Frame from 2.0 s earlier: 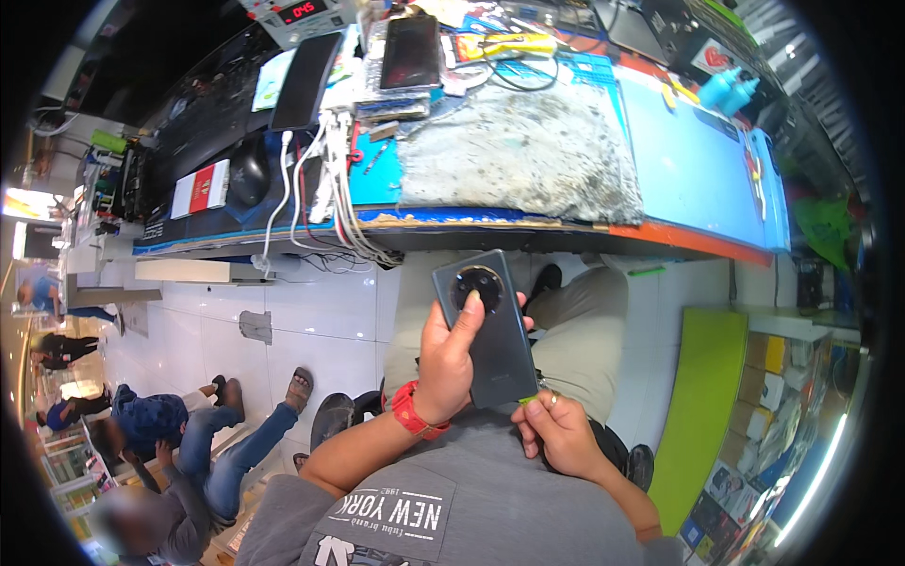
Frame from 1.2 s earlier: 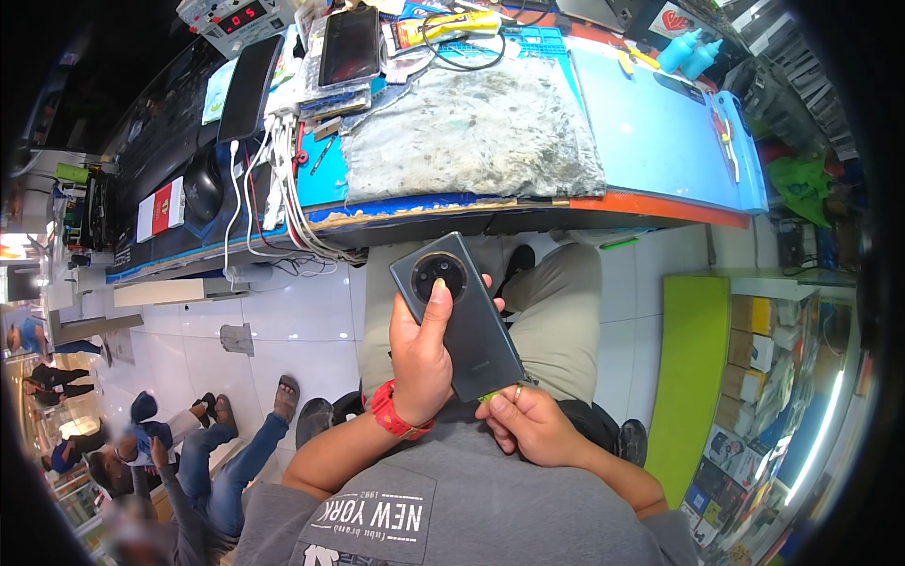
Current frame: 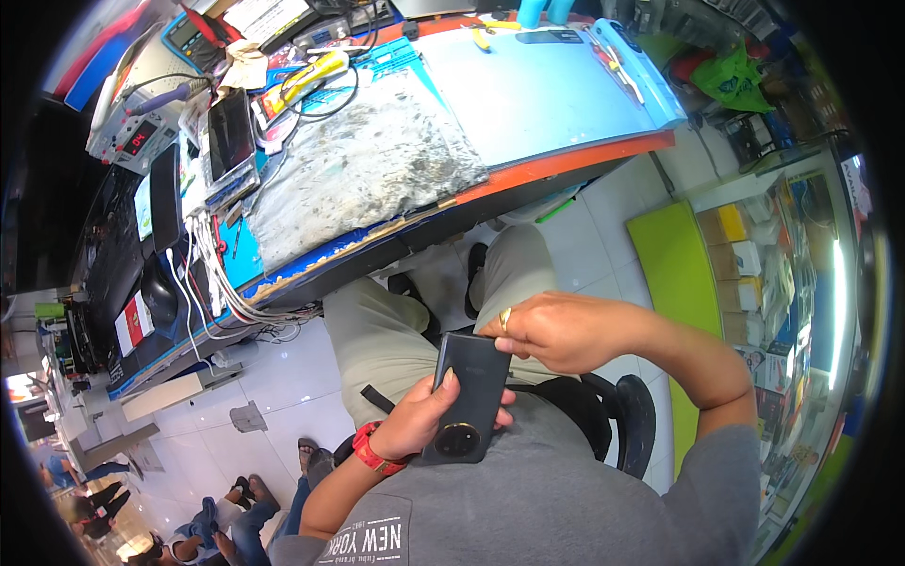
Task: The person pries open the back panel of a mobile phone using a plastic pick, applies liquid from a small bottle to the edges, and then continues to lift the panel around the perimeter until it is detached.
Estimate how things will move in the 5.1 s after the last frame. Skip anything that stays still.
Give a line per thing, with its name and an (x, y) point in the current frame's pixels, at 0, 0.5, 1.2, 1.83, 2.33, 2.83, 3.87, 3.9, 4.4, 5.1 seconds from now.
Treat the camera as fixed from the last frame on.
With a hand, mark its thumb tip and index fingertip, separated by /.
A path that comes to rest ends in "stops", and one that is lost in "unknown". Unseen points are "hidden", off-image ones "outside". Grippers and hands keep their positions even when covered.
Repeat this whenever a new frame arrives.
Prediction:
dark smartphone with round camera: (468, 396) (458, 412) (444, 423) (431, 422) (422, 400) (424, 426) (419, 423) (416, 422) (411, 421) (389, 427)
green plastic pry pick: (470, 378) (482, 362) hidden hidden hidden hidden (481, 440) (481, 441) (483, 448) (494, 442)
left hand: (454, 375)/(494, 372) (450, 398)/(476, 380) (437, 407)/(460, 397) (411, 410)/(433, 401) (382, 402)/(443, 355) (324, 416)/(444, 399) (318, 410)/(441, 392) (317, 411)/(438, 391) (311, 412)/(421, 385) (298, 446)/(382, 382)
right hand: (501, 347)/(501, 347) (498, 365)/(511, 373) (479, 410)/(488, 418) (472, 450)/(488, 449) (482, 424)/(492, 412) (480, 446)/(494, 442) (486, 449)/(494, 444) (486, 450)/(494, 444) (488, 456)/(502, 451) (484, 440)/(486, 436)

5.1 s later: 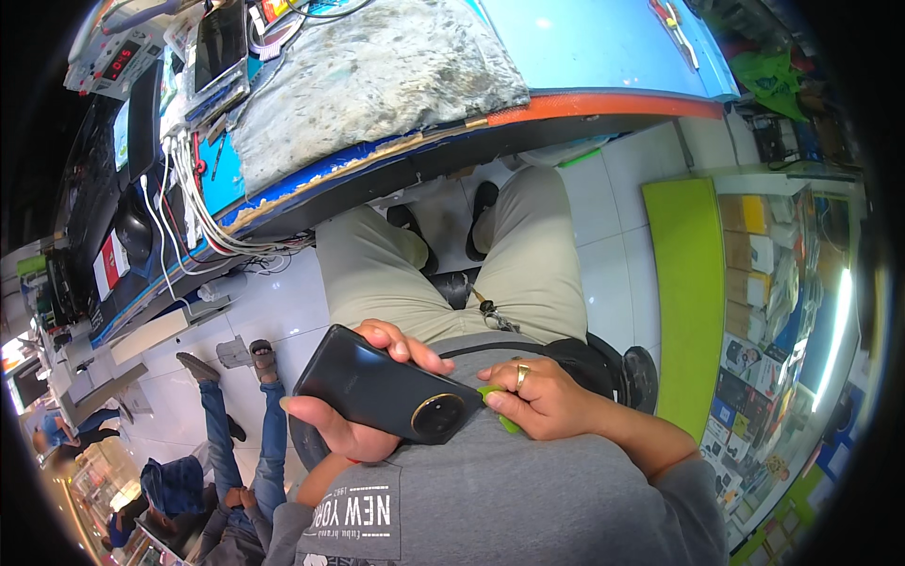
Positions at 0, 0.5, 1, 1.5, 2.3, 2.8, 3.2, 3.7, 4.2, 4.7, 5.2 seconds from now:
dark smartphone with round camera: (385, 388) (384, 384) (381, 377) (389, 352) (383, 333) (379, 326) (371, 334) (362, 315) (380, 306) (364, 322) (389, 313)
green plastic pry pick: (499, 406) (498, 405) (496, 403) (497, 406) (501, 370) (506, 386) (498, 387) (488, 359) (506, 366) (488, 363) (483, 355)
left hand: (276, 406)/(380, 331) (278, 403)/(383, 329) (279, 415)/(374, 321) (290, 345)/(403, 292) (280, 323)/(371, 246) (280, 324)/(376, 239) (274, 352)/(357, 247) (264, 342)/(342, 231) (286, 291)/(377, 219) (281, 350)/(354, 236) (270, 288)/(423, 239)
right hand: (489, 403)/(490, 398) (485, 400)/(490, 397) (479, 390)/(482, 393) (482, 404)/(493, 406) (487, 342)/(491, 361) (487, 365)/(492, 369) (482, 363)/(489, 369) (482, 339)/(484, 349) (488, 355)/(507, 357) (476, 345)/(480, 353) (487, 358)/(490, 353)

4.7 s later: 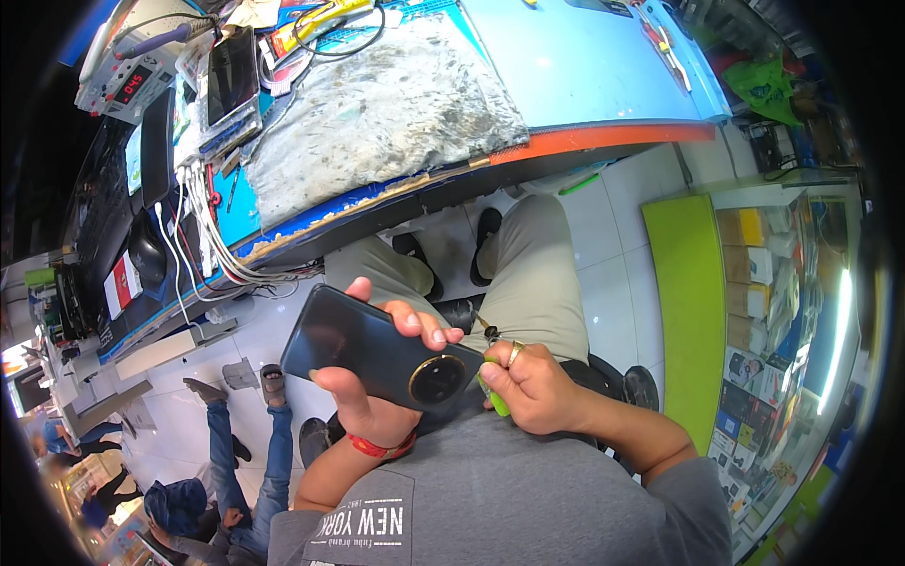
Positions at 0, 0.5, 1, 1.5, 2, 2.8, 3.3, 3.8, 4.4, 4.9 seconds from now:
dark smartphone with round camera: (379, 352) (402, 343) (414, 374) (458, 374) (470, 377) (407, 296) (317, 93) (326, 91) (314, 135) (358, 298)
green plastic pry pick: (493, 388) (489, 380) (519, 321) (500, 360) (504, 353) (524, 232) (409, 143) (383, 140) (415, 221) (443, 292)
left hand: (302, 377)/(369, 273) (290, 319)/(432, 274) (332, 374)/(454, 325) (453, 440)/(469, 324) (453, 426)/(474, 336) (435, 330)/(406, 240) (325, 71)/(293, 54) (360, 78)/(300, 65) (340, 132)/(289, 90) (367, 318)/(277, 260)
right hand: (482, 371)/(485, 378) (492, 383)/(495, 378) (523, 333)/(519, 328) (486, 354)/(475, 334) (493, 353)/(470, 334) (518, 265)/(511, 194) (426, 162)/(434, 157) (404, 164)/(417, 160) (402, 177)/(413, 176) (451, 242)/(425, 241)

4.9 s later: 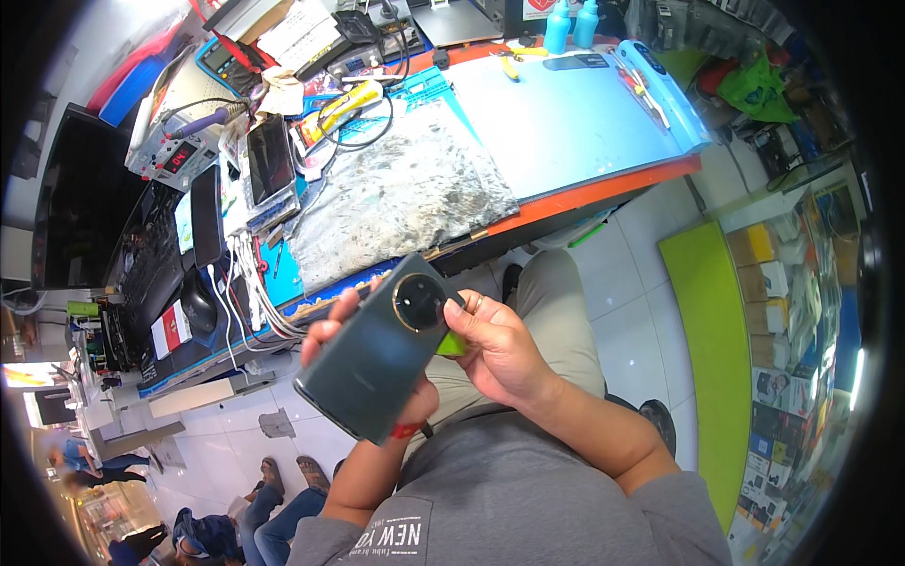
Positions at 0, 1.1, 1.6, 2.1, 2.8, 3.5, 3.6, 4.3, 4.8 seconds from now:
dark smartphone with round camera: (382, 350) (463, 431) (462, 438) (457, 441) (457, 440) (462, 442) (465, 443) stops
green plastic pry pick: (451, 344) (498, 392) (512, 405) (499, 403) (490, 397) (485, 392) (494, 395) (496, 410) (509, 413)
left hand: (388, 364)/(319, 320) (429, 372)/(456, 386) (448, 387)/(472, 389) (447, 394)/(466, 395) (454, 392)/(473, 390) (450, 396)/(475, 395) (452, 398)/(479, 398) (481, 403)/(500, 407) (470, 403)/(492, 413)
right hand: (455, 303)/(435, 304) (508, 390)/(497, 391) (492, 421)/(494, 422) (484, 417)/(482, 409) (484, 410)/(514, 409) (494, 409)/(509, 407) (499, 411)/(507, 409) (523, 409)/(529, 405) (510, 425)/(523, 423)

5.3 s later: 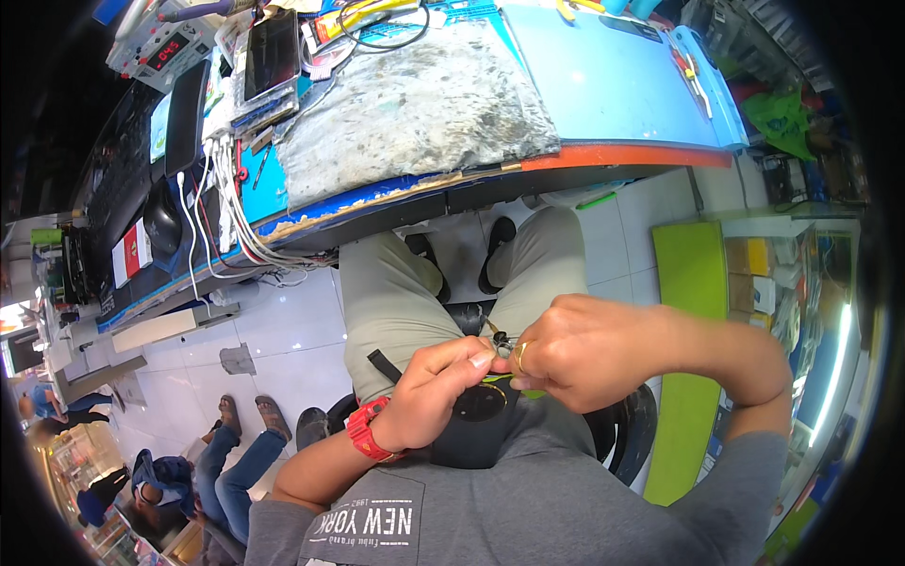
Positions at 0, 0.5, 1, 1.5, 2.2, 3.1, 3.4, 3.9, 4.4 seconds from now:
dark smartphone with round camera: (472, 419) (465, 407) (462, 406) (463, 403) (463, 403) (461, 398) (462, 398) (464, 404) (473, 411)
green plastic pry pick: (509, 383) (499, 353) (502, 417) (501, 402) (505, 392) (499, 351) (503, 345) (505, 368) (506, 360)
left hand: (479, 360)/(502, 372) (457, 344)/(483, 358) (457, 339)/(486, 352) (456, 339)/(481, 353) (461, 342)/(483, 347) (443, 333)/(470, 342) (445, 333)/(476, 345) (459, 338)/(481, 349) (477, 349)/(493, 362)
right hand: (538, 381)/(554, 376) (505, 366)/(528, 370) (498, 419)/(518, 420) (497, 402)/(513, 415) (502, 386)/(516, 399) (505, 359)/(515, 371) (506, 353)/(520, 364) (507, 377)/(524, 379) (519, 378)/(540, 377)

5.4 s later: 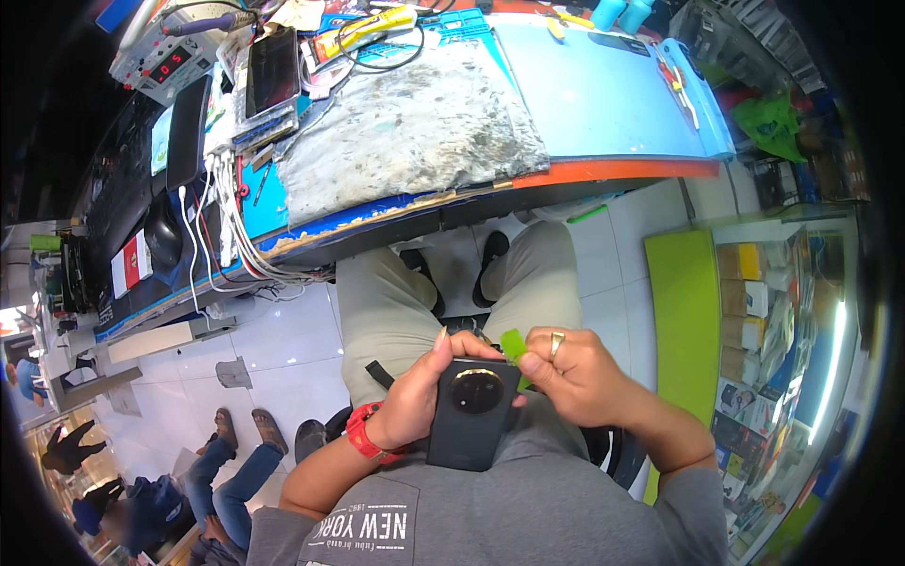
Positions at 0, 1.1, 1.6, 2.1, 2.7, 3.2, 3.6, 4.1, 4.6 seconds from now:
green plastic pry pick: (515, 352) (505, 372) (481, 368) (514, 357) (540, 388) (525, 382) (499, 373) (513, 361) (508, 369)
left hand: (434, 328)/(501, 360) (464, 335)/(539, 384) (444, 327)/(533, 385) (452, 331)/(537, 391) (456, 336)/(521, 398) (474, 337)/(527, 395) (471, 330)/(529, 384) (457, 330)/(521, 375) (454, 344)/(500, 365)
right hand: (521, 367)/(534, 374) (520, 375)/(529, 367) (506, 374)/(509, 366) (526, 366)/(538, 367) (541, 384)/(550, 381) (523, 383)/(538, 374) (512, 379)/(521, 371) (527, 373)/(529, 370) (521, 382)/(527, 403)

